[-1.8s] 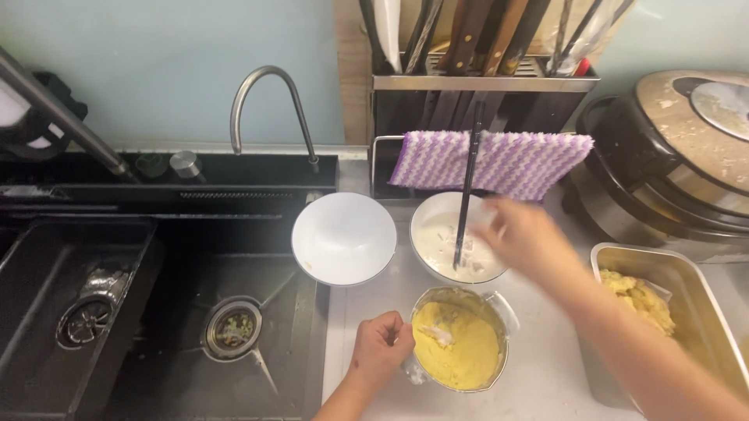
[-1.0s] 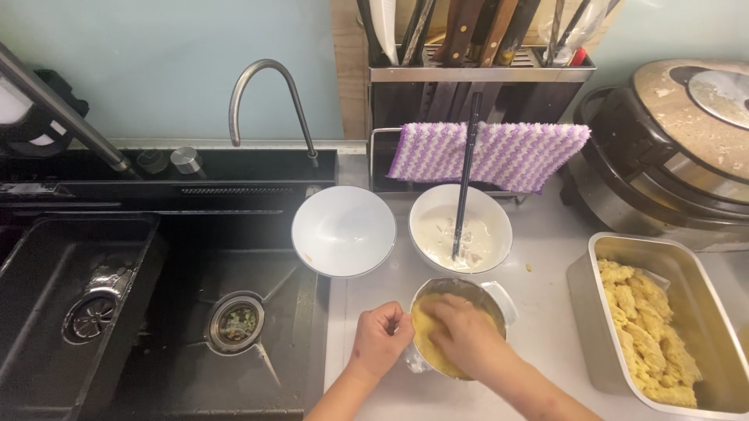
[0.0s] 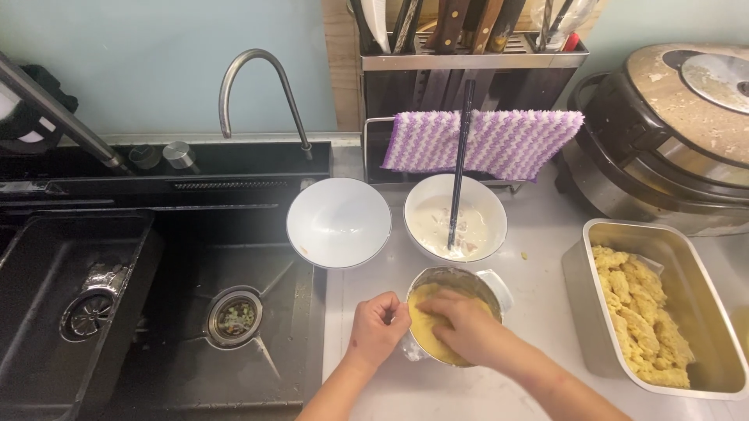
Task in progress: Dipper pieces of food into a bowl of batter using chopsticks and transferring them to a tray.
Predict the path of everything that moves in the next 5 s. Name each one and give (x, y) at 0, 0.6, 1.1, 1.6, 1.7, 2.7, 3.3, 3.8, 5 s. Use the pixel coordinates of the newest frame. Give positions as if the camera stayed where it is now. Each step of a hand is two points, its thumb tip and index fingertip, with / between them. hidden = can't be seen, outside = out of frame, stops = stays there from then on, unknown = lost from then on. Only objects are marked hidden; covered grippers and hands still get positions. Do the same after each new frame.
pair of black chopsticks: (460, 165) (460, 165) (460, 165) (460, 165) (460, 165) (460, 165) (460, 165) (526, 180) (554, 203)
small battered food piece: hidden hidden hidden (428, 309) (428, 310) (587, 242) hidden hidden hidden
right hand: (439, 329)/(424, 301) (435, 325)/(420, 296) (435, 330)/(417, 293) (438, 324)/(423, 308) (440, 325)/(427, 309) (586, 245)/(574, 230) (536, 172)/(526, 170) (501, 154)/(506, 186) (564, 168)/(534, 194)

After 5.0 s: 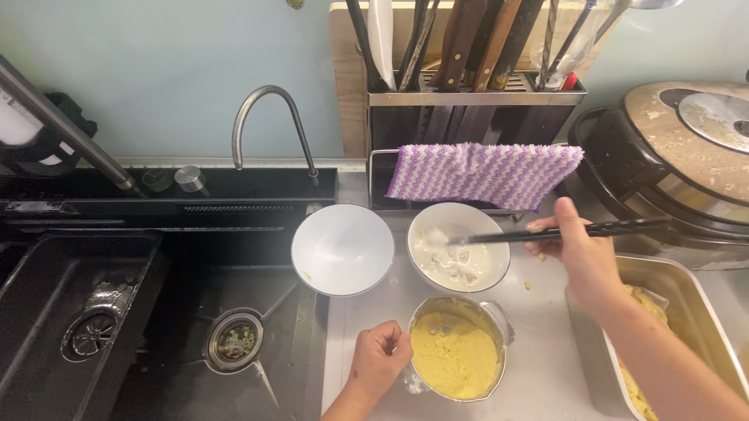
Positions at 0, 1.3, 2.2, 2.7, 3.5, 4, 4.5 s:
pair of black chopsticks: (556, 234) (560, 241) (573, 241) (544, 244) (539, 255) (533, 236) (606, 250)
small battered food piece: (437, 237) (433, 245) (454, 232) (451, 237) (435, 242) (430, 235) (480, 225)
right hand: (566, 202)/(536, 226) (565, 219)/(544, 233) (591, 215)/(562, 231) (532, 223)/(520, 232) (515, 251)/(509, 242) (535, 209)/(510, 232) (637, 223)/(590, 242)

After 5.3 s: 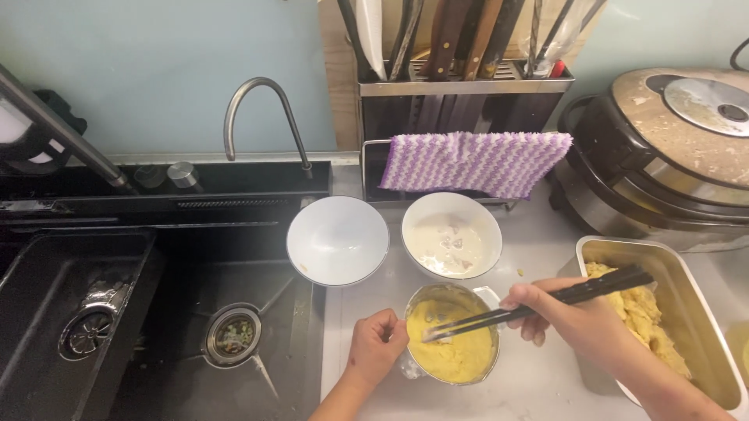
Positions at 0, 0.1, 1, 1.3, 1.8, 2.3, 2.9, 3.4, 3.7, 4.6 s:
pair of black chopsticks: (536, 306) (547, 280) (455, 178) stops
right hand: (517, 284)/(510, 305) (534, 257)/(514, 284) (447, 327)/(451, 332) (438, 381)/(427, 366) (433, 349)/(421, 301) (433, 351)/(418, 324) (432, 346)/(419, 321) (431, 349)/(418, 311) stops

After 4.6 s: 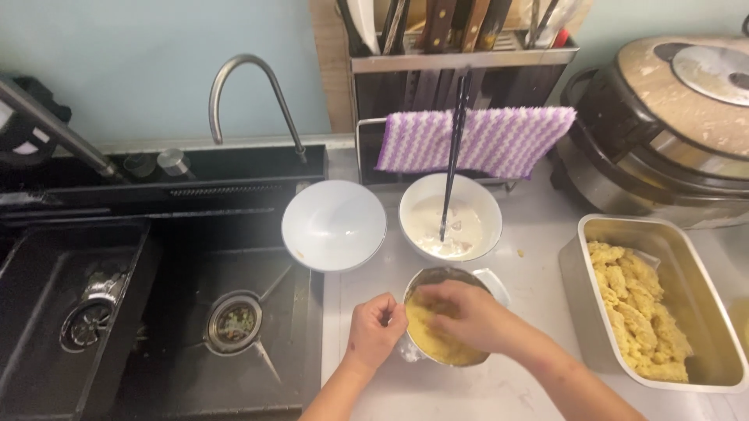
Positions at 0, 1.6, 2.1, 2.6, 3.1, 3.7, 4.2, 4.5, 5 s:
pair of black chopsticks: (454, 157) (454, 157) (460, 162) (514, 200) (520, 194) (546, 204) (512, 225) (528, 207) (586, 194)
small battered food piece: hidden hidden hidden hidden hidden (431, 218) (418, 230) (417, 212) (464, 197)
right hand: (434, 324)/(419, 291) (630, 221)/(615, 212) (453, 163)/(456, 169) (485, 198)/(480, 206) (485, 194)/(482, 198) (571, 173)/(539, 200) (480, 219)/(474, 223) (543, 179)/(517, 202) (598, 165)/(565, 188)

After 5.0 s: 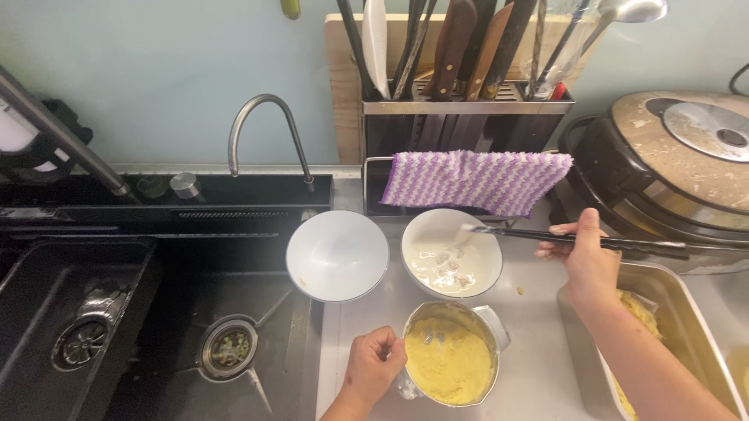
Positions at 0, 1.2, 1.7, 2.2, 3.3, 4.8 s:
pair of black chopsticks: (579, 240) (543, 306) (463, 204) (454, 201) stops
small battered food piece: (462, 235) (427, 347) (427, 347) (427, 347) hidden hidden
right hand: (590, 214)/(559, 233) (520, 293)/(506, 308) (444, 173)/(455, 212) (438, 354)/(435, 370) (426, 372)/(411, 339) (427, 363)/(412, 335)

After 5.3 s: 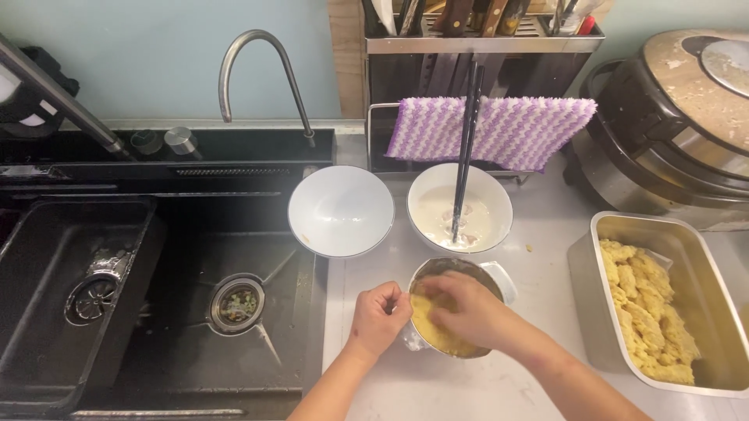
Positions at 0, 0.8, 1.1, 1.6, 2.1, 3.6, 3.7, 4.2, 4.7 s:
pair of black chopsticks: (466, 152) (466, 152) (466, 152) (466, 152) (466, 152) (520, 194) (538, 186) (544, 204) (530, 227)
small battered food piece: hidden (434, 297) (428, 302) (461, 284) hidden hidden hidden hidden hidden
small battered food piece: hidden hidden hidden hidden hidden (424, 206) (426, 200) (450, 206) (432, 210)
left hand: (409, 296)/(394, 313) (410, 297)/(395, 314) (408, 298)/(397, 310) (392, 293)/(386, 307) (395, 295)/(390, 309) (404, 297)/(390, 315) stops
right hand: (433, 318)/(420, 292) (443, 300)/(426, 283) (436, 304)/(430, 290) (467, 289)/(452, 276) (690, 249)/(689, 231) (490, 191)/(486, 197) (523, 168)/(509, 184) (540, 178)/(522, 196) (515, 207)/(502, 221)

